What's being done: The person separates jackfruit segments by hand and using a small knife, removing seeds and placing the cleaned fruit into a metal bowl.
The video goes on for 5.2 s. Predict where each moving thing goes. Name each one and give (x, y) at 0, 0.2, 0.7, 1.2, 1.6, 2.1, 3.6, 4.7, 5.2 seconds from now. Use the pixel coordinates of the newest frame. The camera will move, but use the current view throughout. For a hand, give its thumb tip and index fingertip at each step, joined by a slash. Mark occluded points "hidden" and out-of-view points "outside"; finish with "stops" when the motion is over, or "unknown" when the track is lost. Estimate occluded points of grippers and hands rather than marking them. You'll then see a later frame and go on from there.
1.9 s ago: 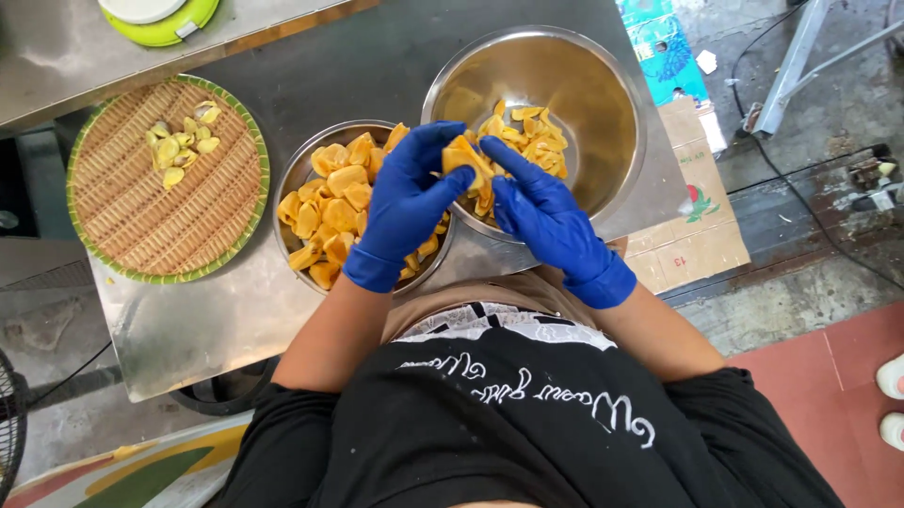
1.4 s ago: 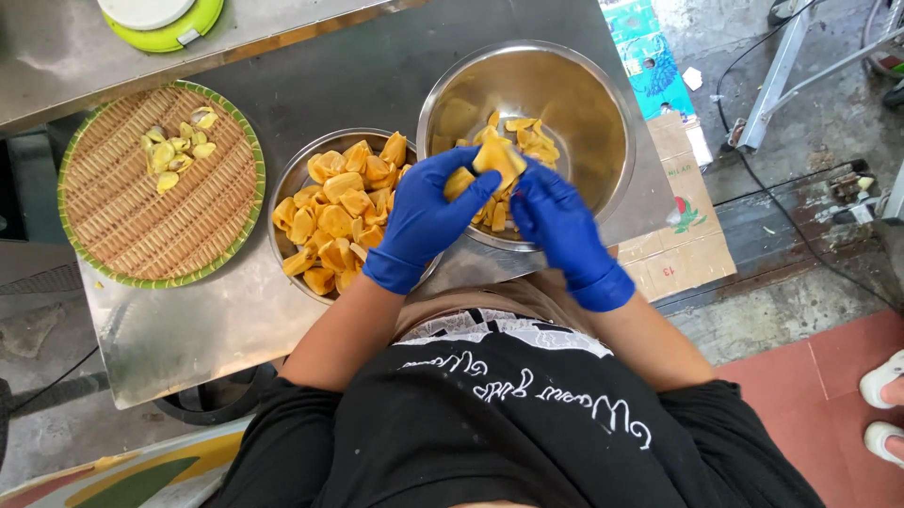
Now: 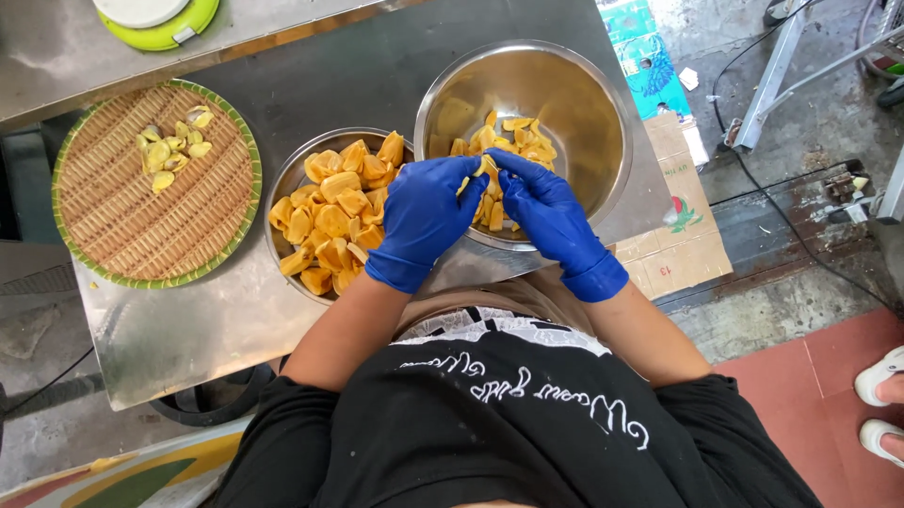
small red-handled knife: hidden hidden hidden hidden (546, 145) (516, 207) (527, 191) (514, 184) hidden
yellow jackfruit segments: (483, 168) (491, 175) (480, 168) (476, 172) (486, 175) (482, 157) (492, 163) (493, 175) (524, 176)
left hand: (485, 177)/(481, 164) (491, 183)/(490, 164) (483, 179)/(476, 163) (487, 181)/(476, 167) (495, 180)/(487, 154) (472, 173)/(470, 141) (482, 181)/(482, 162) (489, 190)/(486, 172) (517, 185)/(519, 163)
right hand: (506, 189)/(493, 160) (522, 164)/(518, 135) (497, 190)/(486, 157) (499, 182)/(494, 157) (551, 149)/(542, 145) (514, 177)/(496, 152) (536, 163)/(517, 187) (508, 193)/(495, 165) (560, 166)/(559, 159)

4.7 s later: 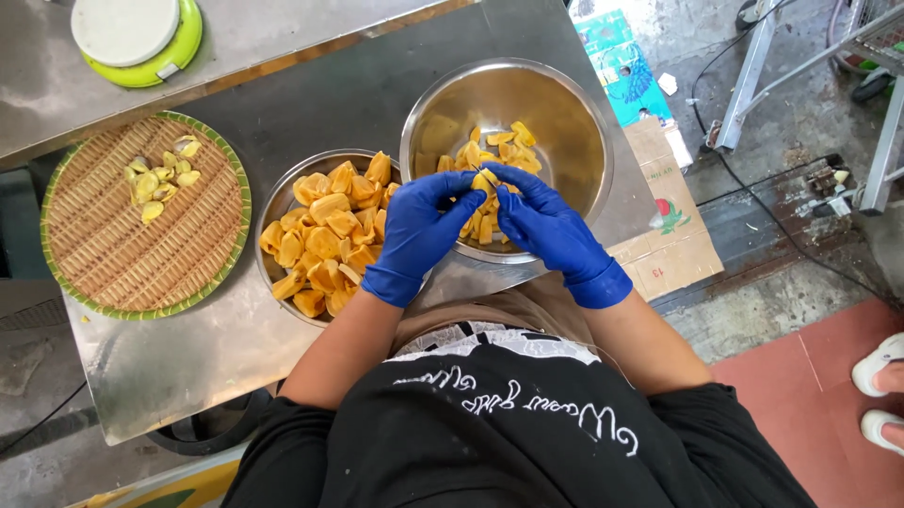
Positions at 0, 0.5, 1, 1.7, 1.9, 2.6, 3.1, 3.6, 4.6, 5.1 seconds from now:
small red-handled knife: (506, 189) hidden hidden (488, 197) (520, 181) (528, 179) (504, 188) hidden hidden (527, 189)
yellow jackfruit segments: (484, 181) (515, 181) hidden hidden hidden hidden hidden hidden hidden hidden
yellow jackfruit segments: hidden hidden hidden (442, 170) (471, 177) (476, 193) (469, 190) (485, 196) (481, 197) (473, 177)
left hand: (481, 196)/(477, 178) (509, 190)/(510, 168) (371, 214)/(344, 188) (437, 176)/(427, 162) (463, 184)/(451, 173) (483, 206)/(483, 184) (472, 195)/(469, 177) (481, 205)/(480, 182) (487, 210)/(487, 193) (470, 190)/(474, 155)
right hand: (501, 198)/(486, 171) (551, 170)/(550, 163) (556, 164)/(555, 140) (469, 198)/(468, 173) (494, 173)/(489, 171) (505, 183)/(501, 176) (502, 200)/(484, 171) (518, 169)/(508, 160) (507, 186)/(498, 171) (500, 187)/(501, 165)

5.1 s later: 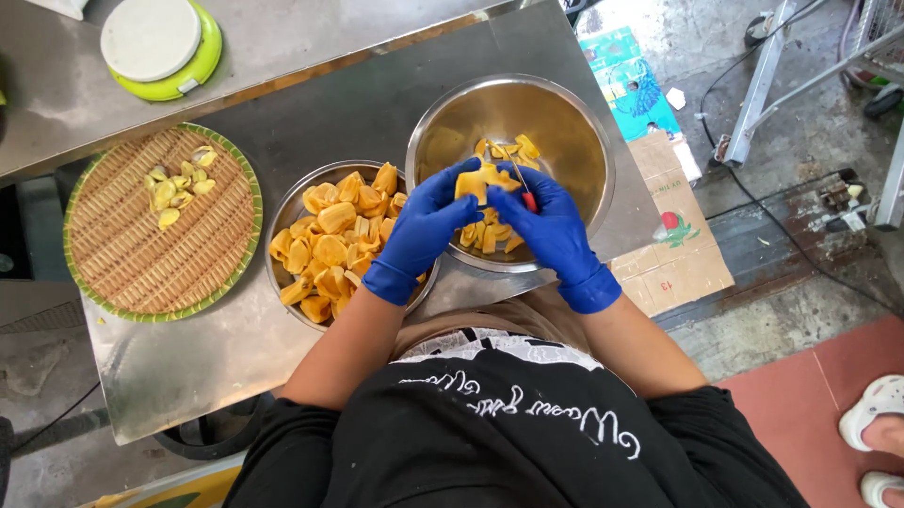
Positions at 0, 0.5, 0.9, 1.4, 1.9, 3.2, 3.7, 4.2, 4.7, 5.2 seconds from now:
small red-handled knife: (527, 196) hidden hidden hidden hidden hidden (583, 239) (575, 250) (583, 251) (538, 264)
left hand: (471, 197)/(475, 163) (470, 194)/(474, 172) (478, 195)/(476, 184) (464, 184)/(461, 163) (478, 195)/(477, 180) outside unknown
right hand: (500, 194)/(501, 173) (512, 198)/(517, 163) (502, 194)/(487, 175) (514, 185)/(506, 163) (492, 202)/(479, 174) (557, 245)/(553, 206) (564, 233)/(566, 197) (554, 245)/(557, 206) (554, 248)/(571, 203) (517, 269)/(518, 224)

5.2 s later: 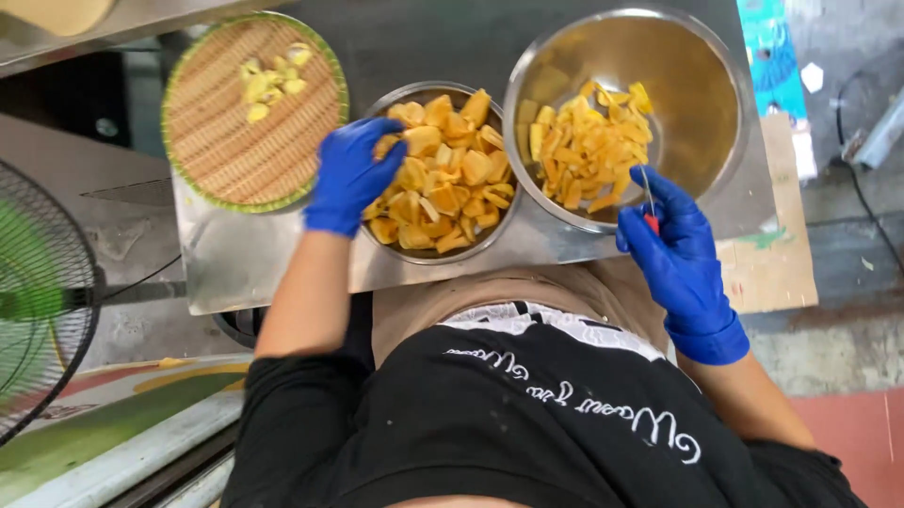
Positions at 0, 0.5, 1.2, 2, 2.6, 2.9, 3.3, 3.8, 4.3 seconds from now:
small red-handled knife: (651, 219) (638, 217) (694, 231) (657, 234) (630, 218) (578, 208) (606, 219) (531, 217) (424, 179)
left hand: (406, 147)/(399, 129) (432, 137)/(432, 117) outside outside (194, 235)/(166, 212) (180, 309)/(155, 282) (225, 349)/(213, 315) (315, 333)/(317, 301) (412, 195)/(398, 173)
right hand: (626, 220)/(639, 171) (609, 219)/(621, 170) (664, 235)/(691, 180) (621, 235)/(648, 180) (598, 232)/(613, 167) (552, 224)/(559, 152) (583, 232)/(595, 163) (503, 232)/(501, 175) (421, 195)/(416, 151)

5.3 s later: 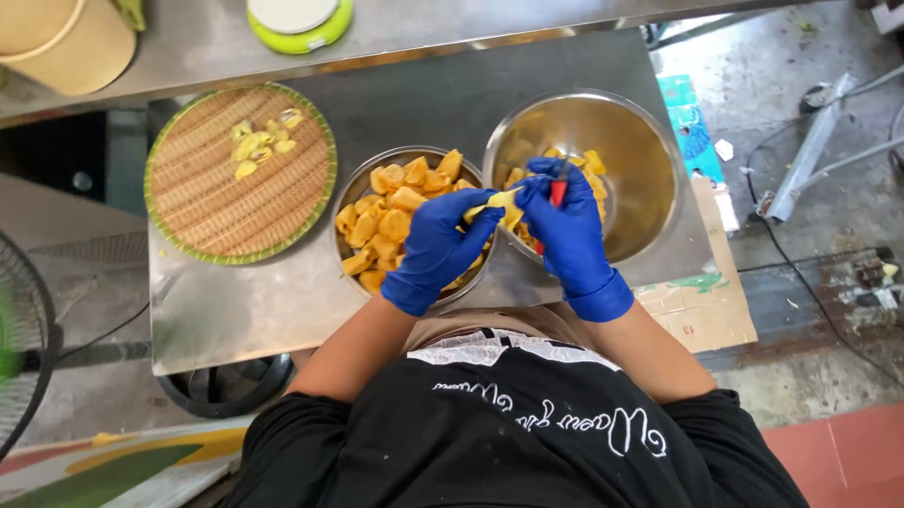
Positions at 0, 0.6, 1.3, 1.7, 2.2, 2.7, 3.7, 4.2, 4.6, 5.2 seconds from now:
small red-handled knife: (557, 193) (554, 208) hidden hidden hidden hidden hidden hidden (591, 211) (588, 210)
yellow jackfruit segments: (497, 205) (533, 190) (503, 194) (490, 188) (492, 197) (501, 196) (532, 181) (514, 172) hidden hidden
left hand: (495, 212)/(495, 196) (533, 200)/(528, 183) (505, 197)/(506, 181) (495, 197)/(481, 149) (487, 200)/(488, 183) (499, 191)/(483, 149) (531, 195)/(525, 163) (516, 176)/(520, 155) (443, 172)/(454, 149) (408, 189)/(399, 174)
right hand: (528, 190)/(536, 167) (563, 211)/(551, 182) (556, 186)/(554, 183) (528, 212)/(526, 176) (556, 195)/(553, 176) (546, 201)/(547, 173) (547, 195)/(543, 176) (578, 183)/(577, 171) (566, 205)/(579, 199) (558, 213)/(578, 191)

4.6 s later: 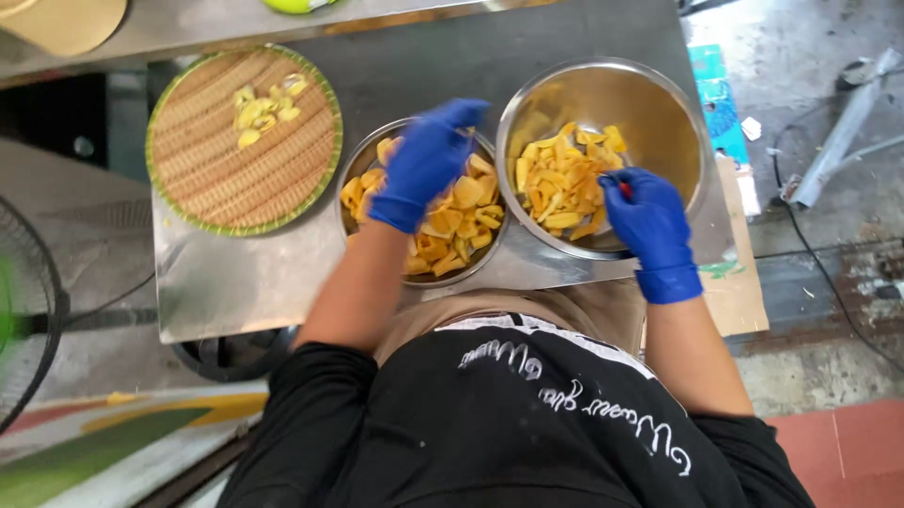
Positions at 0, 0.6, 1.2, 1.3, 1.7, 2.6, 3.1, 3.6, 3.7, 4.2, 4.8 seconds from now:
small red-handled knife: (624, 189) (621, 189) (579, 186) (579, 188) (554, 176) (549, 186) (545, 192) (554, 200) (555, 202) (563, 210) hidden
yellow jackfruit segments: hidden (421, 140) (533, 166) (533, 162) (539, 164) (515, 137) (518, 164) (531, 167) (518, 179) (531, 159) (544, 170)
left hand: (467, 136)/(481, 109) (427, 151)/(419, 134) (527, 179)/(540, 140) (529, 180)/(537, 136) (539, 185)/(541, 148) (510, 154)/(512, 118) (522, 176)/(529, 138) (523, 181)/(539, 161) (522, 189)/(541, 175) (540, 171)/(541, 161) (537, 177)/(542, 186)
right hand: (597, 180)/(612, 175) (588, 189)/(612, 167) (538, 185)/(556, 144) (556, 190)/(572, 138) (557, 190)/(556, 145) (590, 164)/(612, 130) (553, 210)/(551, 166) (558, 191)/(557, 163) (574, 178)/(576, 152) (569, 192)/(556, 166) (554, 204)/(557, 178)

